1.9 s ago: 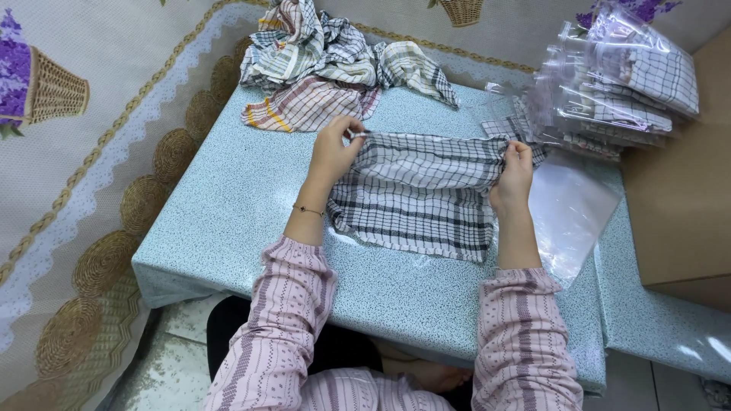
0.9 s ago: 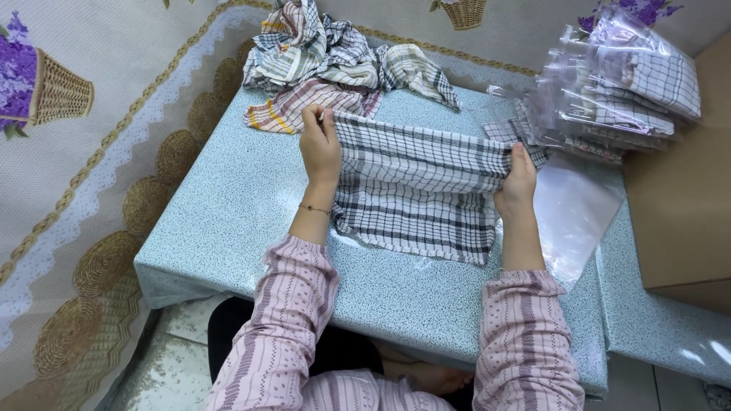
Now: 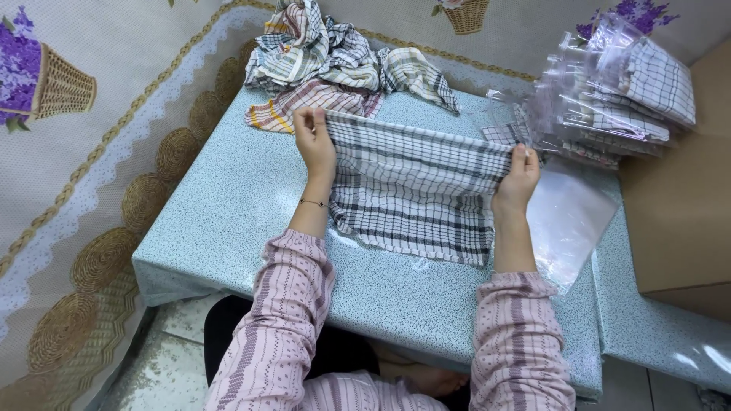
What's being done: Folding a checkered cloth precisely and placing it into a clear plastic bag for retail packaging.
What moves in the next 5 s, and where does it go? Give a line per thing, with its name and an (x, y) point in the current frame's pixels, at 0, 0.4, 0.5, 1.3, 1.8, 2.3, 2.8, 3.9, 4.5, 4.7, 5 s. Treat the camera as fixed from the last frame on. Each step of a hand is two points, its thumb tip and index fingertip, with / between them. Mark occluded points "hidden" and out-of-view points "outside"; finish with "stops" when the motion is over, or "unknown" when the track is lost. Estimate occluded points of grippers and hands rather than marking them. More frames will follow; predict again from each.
black and white checkered cloth: (413, 186) (409, 184) (409, 184) (415, 201) (409, 192) (416, 190) (426, 193) (426, 178) (421, 183) (418, 180) (422, 174)
left hand: (317, 110)/(318, 116) (324, 110)/(319, 115) (328, 111)/(322, 117) (355, 153)/(359, 128) (344, 135)/(332, 140) (342, 126)/(337, 129) (363, 136)/(342, 128) (338, 118)/(336, 113) (374, 168)/(368, 156) (379, 167)/(375, 147) (363, 173)/(351, 144)
right hand: (522, 146)/(514, 157) (523, 148)/(512, 158) (526, 149)/(514, 157) (516, 152)/(512, 163) (495, 157)/(495, 169) (519, 155)/(508, 165) (530, 155)/(520, 156) (535, 158)/(532, 162) (493, 174)/(500, 182) (468, 191)/(480, 198) (493, 164)/(496, 166)

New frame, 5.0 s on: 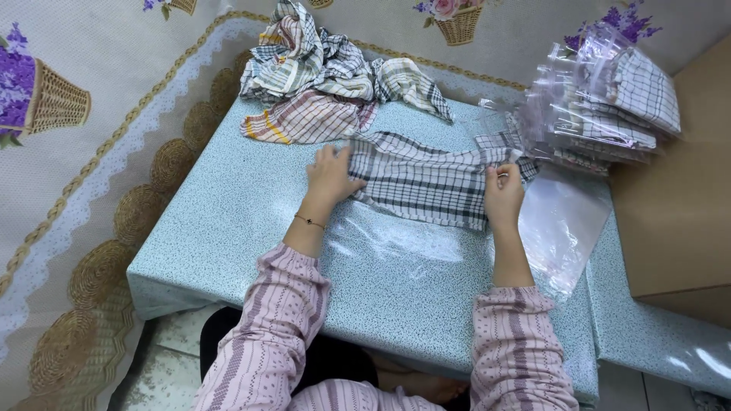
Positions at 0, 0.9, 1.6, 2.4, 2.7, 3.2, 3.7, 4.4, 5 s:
black and white checkered cloth: (420, 183) (433, 171) (438, 167) (440, 178) (425, 217) (415, 218) (421, 196) (425, 179) (426, 184)
left hand: (363, 182)/(350, 153) (344, 161)/(348, 153) (355, 154)/(360, 144) (385, 200)/(381, 200) (370, 165)/(366, 166) (391, 183)/(395, 174) (367, 138)/(378, 122) (401, 182)/(376, 157) (352, 151)/(355, 149)
right hand: (491, 172)/(493, 174) (497, 175)/(509, 154) (513, 176)/(532, 155) (517, 183)/(521, 168) (505, 191)/(510, 193) (483, 148)/(482, 149) (521, 128)/(518, 134) (411, 191)/(421, 172) (358, 209)/(370, 198)

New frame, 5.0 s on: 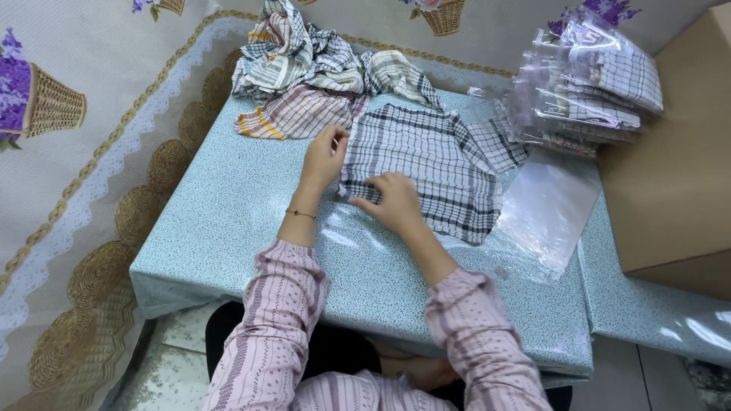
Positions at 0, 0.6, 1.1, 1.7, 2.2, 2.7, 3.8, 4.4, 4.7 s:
black and white checkered cloth: (419, 169) (431, 168) (415, 175) (430, 173) (446, 145) (452, 79) (404, 151) stops
left hand: (346, 140)/(349, 138) (395, 160)/(390, 161) (386, 153)/(367, 160) (362, 139)/(355, 143) (347, 93)/(344, 95) (347, 69)/(357, 74) (378, 156)/(369, 138) (349, 141)/(338, 138) (346, 168)/(337, 170)
right hand: (354, 196)/(365, 185) (394, 161)/(392, 164) (435, 143)/(428, 149) (510, 135)/(503, 140) (537, 97)/(534, 106) (576, 118)/(566, 131) (374, 174)/(378, 153) (417, 173)/(435, 152) (417, 173)/(436, 153)

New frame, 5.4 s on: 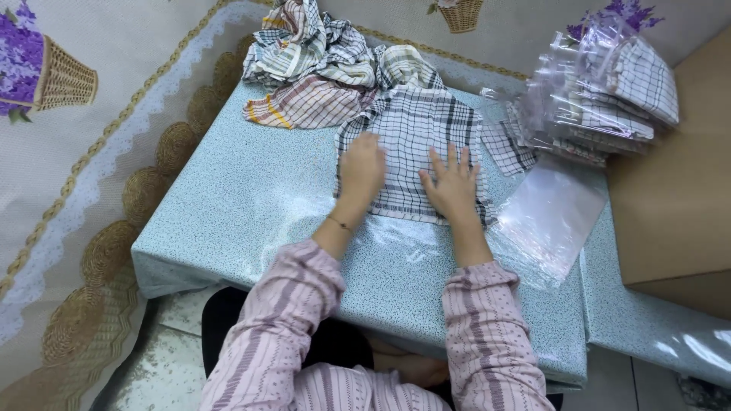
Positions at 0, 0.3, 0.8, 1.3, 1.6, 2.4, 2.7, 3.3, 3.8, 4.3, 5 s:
black and white checkered cloth: (412, 154) (412, 155) (411, 156) (410, 157) (410, 156) (415, 145) (425, 141) (426, 142) (424, 144) (426, 145) (416, 151)
left hand: (381, 149)/(377, 141) (403, 165)/(384, 142) (387, 158)/(371, 135) (402, 220)/(403, 210) (403, 207)/(404, 205) (407, 190)/(409, 166) (373, 175)/(379, 164) (346, 128)/(354, 128) (352, 143)/(359, 133) (354, 131)/(356, 134) (351, 133)/(347, 151)
right hand: (417, 169)/(429, 151) (418, 172)/(432, 156) (434, 168)/(452, 148) (439, 201)/(436, 198) (412, 220)/(420, 212) (480, 168)/(482, 159) (504, 159)/(508, 155) (511, 157)/(509, 160) (509, 157)/(507, 161) (511, 157)/(507, 160) (500, 166)/(501, 167)

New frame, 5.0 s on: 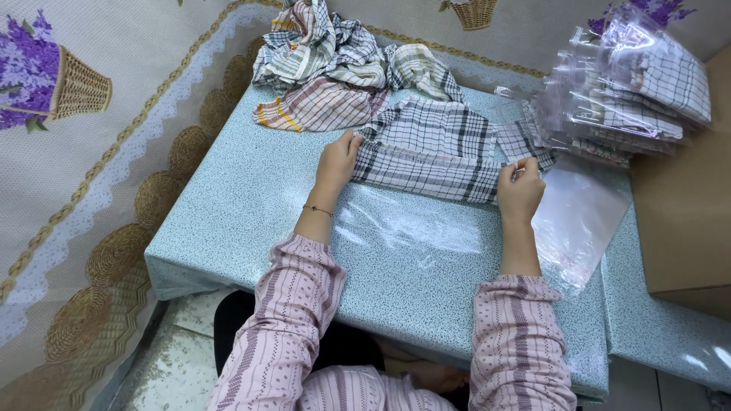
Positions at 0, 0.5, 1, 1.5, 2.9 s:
left hand: (359, 135)/(356, 153) (352, 134)/(346, 157) (351, 150)/(344, 145) (352, 143)/(357, 140) (359, 156)/(356, 151)
right hand: (513, 167)/(514, 168) (497, 168)/(503, 174) (488, 175)/(502, 177) (432, 175)/(426, 170) (490, 183)/(492, 176)

